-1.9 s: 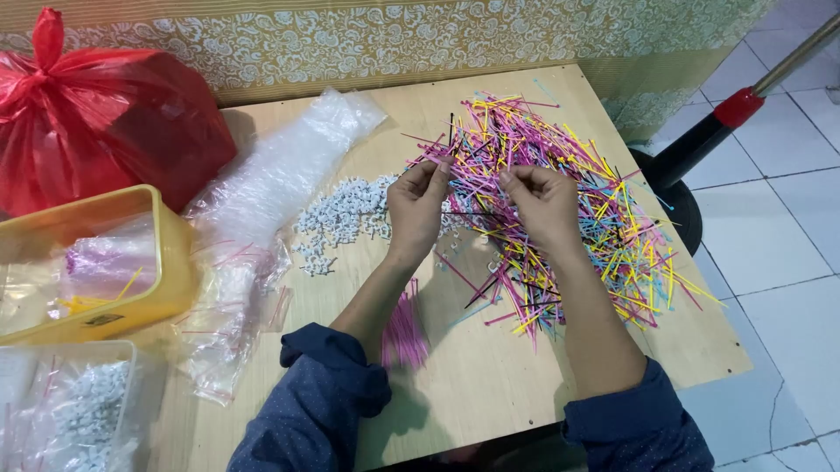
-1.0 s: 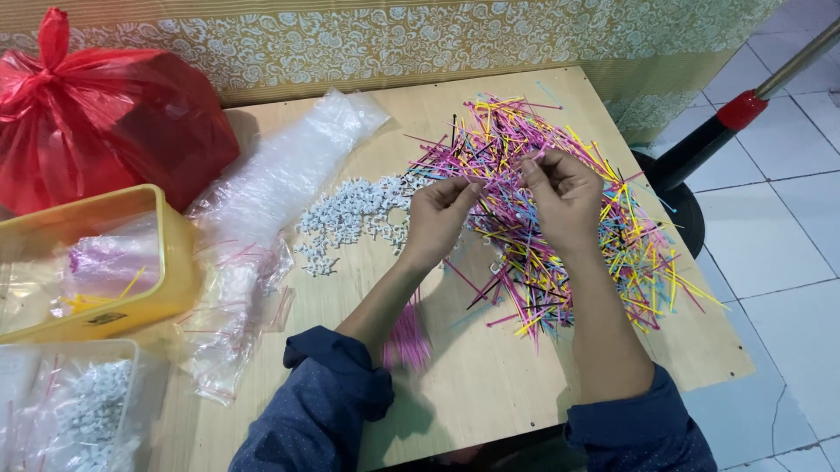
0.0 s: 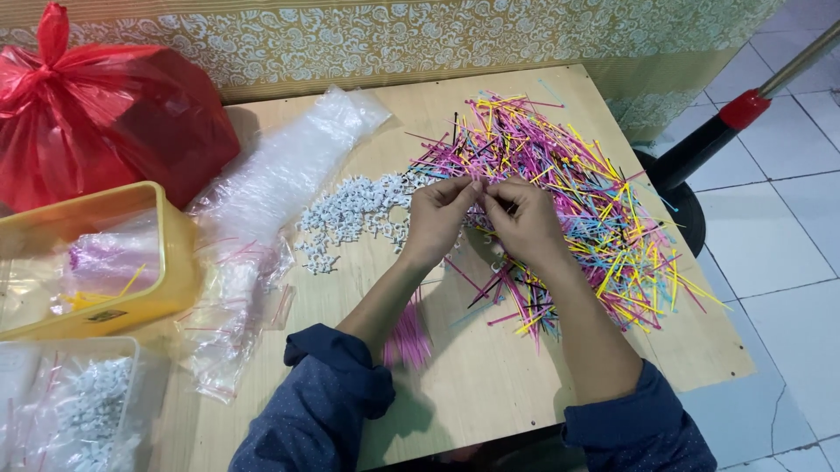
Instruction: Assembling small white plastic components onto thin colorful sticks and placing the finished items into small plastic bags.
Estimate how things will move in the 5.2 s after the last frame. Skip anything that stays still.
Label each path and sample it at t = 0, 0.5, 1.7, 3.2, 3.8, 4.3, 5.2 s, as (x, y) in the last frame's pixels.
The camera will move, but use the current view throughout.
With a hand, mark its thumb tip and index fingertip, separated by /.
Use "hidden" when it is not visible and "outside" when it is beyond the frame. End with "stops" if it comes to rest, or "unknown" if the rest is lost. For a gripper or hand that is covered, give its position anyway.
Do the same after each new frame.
small bunch of pink sticks: (478, 187) (432, 139) (435, 161) (455, 183) (440, 170) (441, 174) (456, 179)
left hand: (481, 183)/(486, 178) (437, 140)/(451, 140) (438, 166)/(449, 162) (457, 176)/(470, 175) (443, 169)/(450, 166) (445, 173)/(453, 171) (462, 176)/(471, 174)
right hand: (484, 198)/(478, 201) (444, 272)/(442, 263) (488, 203)/(500, 202) (467, 204)/(465, 211) (498, 208)/(504, 200) (512, 195)/(511, 196) (474, 207)/(471, 211)

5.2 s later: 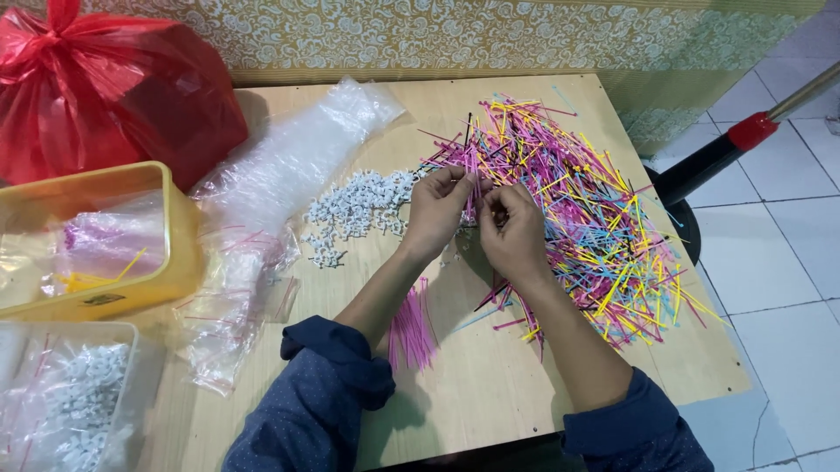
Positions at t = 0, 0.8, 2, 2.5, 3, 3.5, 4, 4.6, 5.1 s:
small bunch of pink sticks: (471, 177) (445, 160) (442, 166) (459, 170) (414, 152) (410, 154) (410, 156) (446, 172) (424, 163)
left hand: (478, 174)/(487, 173) (448, 159)/(453, 155) (446, 158)/(451, 157) (460, 166)/(467, 163) (414, 147)/(420, 145) (410, 151)/(416, 148) (411, 152)/(416, 147) (449, 163)/(455, 162) (423, 154)/(429, 154)
right hand: (487, 206)/(484, 211) (510, 196)/(513, 195) (496, 190)/(497, 191) (485, 198)/(479, 205) (503, 195)/(505, 192) (472, 186)/(474, 174) (482, 177)/(485, 177) (477, 192)/(471, 198) (473, 187)/(482, 183)

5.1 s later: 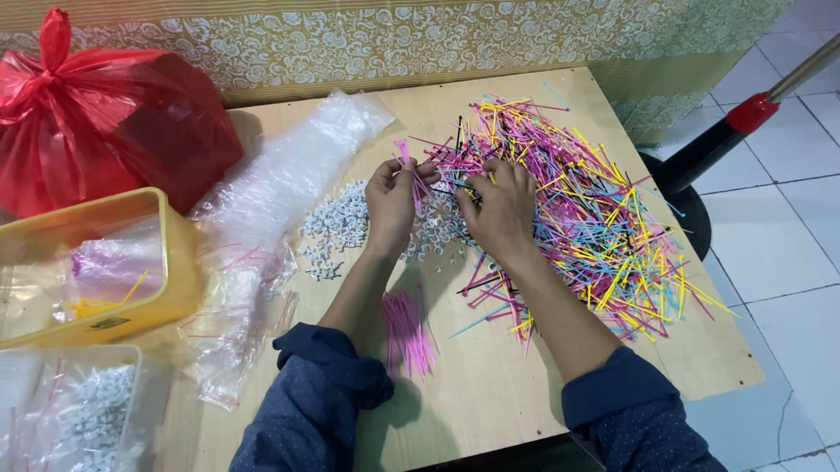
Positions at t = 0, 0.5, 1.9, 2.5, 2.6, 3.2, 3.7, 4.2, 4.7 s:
small bunch of pink sticks: (409, 170) (409, 169) (451, 188) (456, 188) (462, 189) (451, 177) (462, 195) (428, 279) hidden
left hand: (408, 162)/(414, 161) (407, 163)/(413, 162) (454, 184)/(459, 176) (461, 187)/(466, 175) (465, 191)/(473, 180) (447, 171)/(469, 170) (469, 178)/(481, 176) (397, 263)/(386, 245) (372, 306)/(375, 289)
right hand: (461, 191)/(470, 186) (470, 195)/(475, 199) (463, 204)/(469, 205) (493, 183)/(489, 149) (496, 181)/(488, 147) (479, 188)/(472, 170) (464, 203)/(452, 213) (442, 301)/(447, 318) (436, 311)/(446, 325)

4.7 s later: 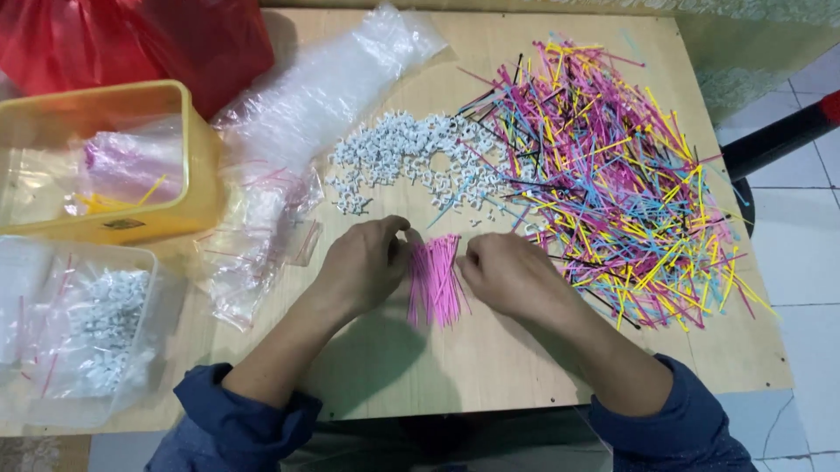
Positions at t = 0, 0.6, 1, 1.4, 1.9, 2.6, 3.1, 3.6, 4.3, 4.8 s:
left hand: (402, 249)/(406, 232) (400, 256)/(406, 231) (416, 266)/(408, 232) (412, 241)/(405, 212) (416, 226)/(413, 205) (416, 222)/(414, 205) (420, 227)/(418, 209) stops
right hand: (470, 264)/(477, 280) (459, 257)/(455, 263) (454, 266)/(452, 269) (472, 233)/(462, 229) (565, 156)/(570, 159) (569, 152)/(582, 158) (575, 152)/(579, 155) (585, 137)/(597, 149) (602, 130)/(598, 137) (601, 128)/(607, 130)

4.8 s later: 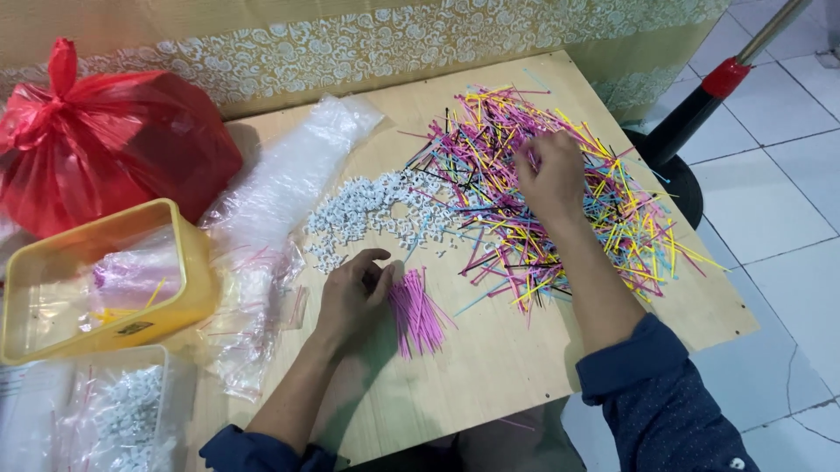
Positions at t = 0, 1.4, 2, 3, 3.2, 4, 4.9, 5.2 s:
few thin pink sticks: hidden hidden (507, 142) (508, 144) (517, 140) (482, 161) (434, 301) hidden
left hand: (389, 272)/(387, 259) (423, 214)/(425, 209) (497, 137)/(494, 140) (492, 143)/(496, 153) (505, 139)/(509, 145) (485, 149)/(491, 158) (376, 271)/(371, 262) (374, 283)/(373, 284)
right hand: (516, 152)/(522, 153) (521, 155)/(522, 159) (517, 152)/(522, 155) (523, 150)/(521, 158) (527, 147)/(525, 153) (478, 172)/(472, 178) (432, 300)/(445, 307) (437, 288)/(444, 299)

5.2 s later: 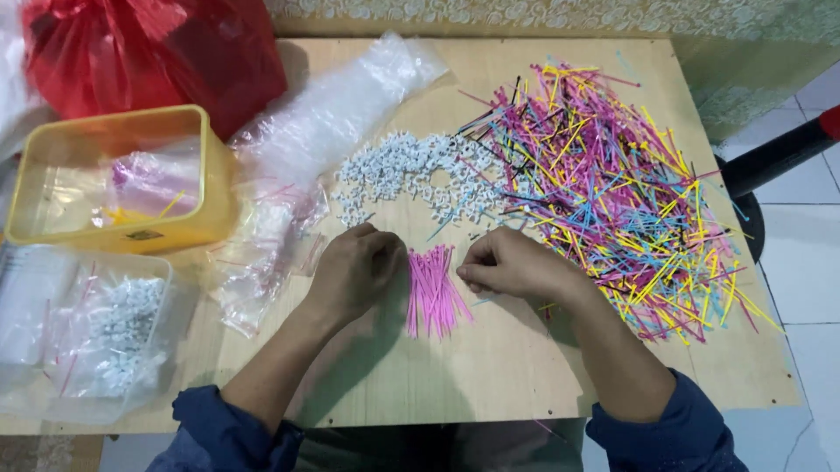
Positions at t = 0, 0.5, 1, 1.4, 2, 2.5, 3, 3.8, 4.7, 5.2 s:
small clear plastic bag: hidden hidden hidden hidden (306, 131) (401, 167) (406, 171) (410, 195) (419, 187) (421, 190)
left hand: (399, 251)/(397, 251) (400, 254)/(395, 257) (400, 251)/(390, 256) (335, 197)/(329, 187) (286, 123)/(291, 124) (385, 184)/(383, 178) (402, 209)/(408, 183) (427, 233)/(423, 207) (406, 211)/(407, 216) (408, 208)/(407, 211)
right hand: (465, 273)/(469, 287) (467, 256)/(464, 256) (443, 254)/(458, 258) (432, 240)/(460, 257) (437, 243)/(455, 253) (452, 217)/(462, 168) (445, 211)/(437, 206) (435, 217)/(436, 218) (439, 215)/(452, 214) (454, 220)/(456, 224)

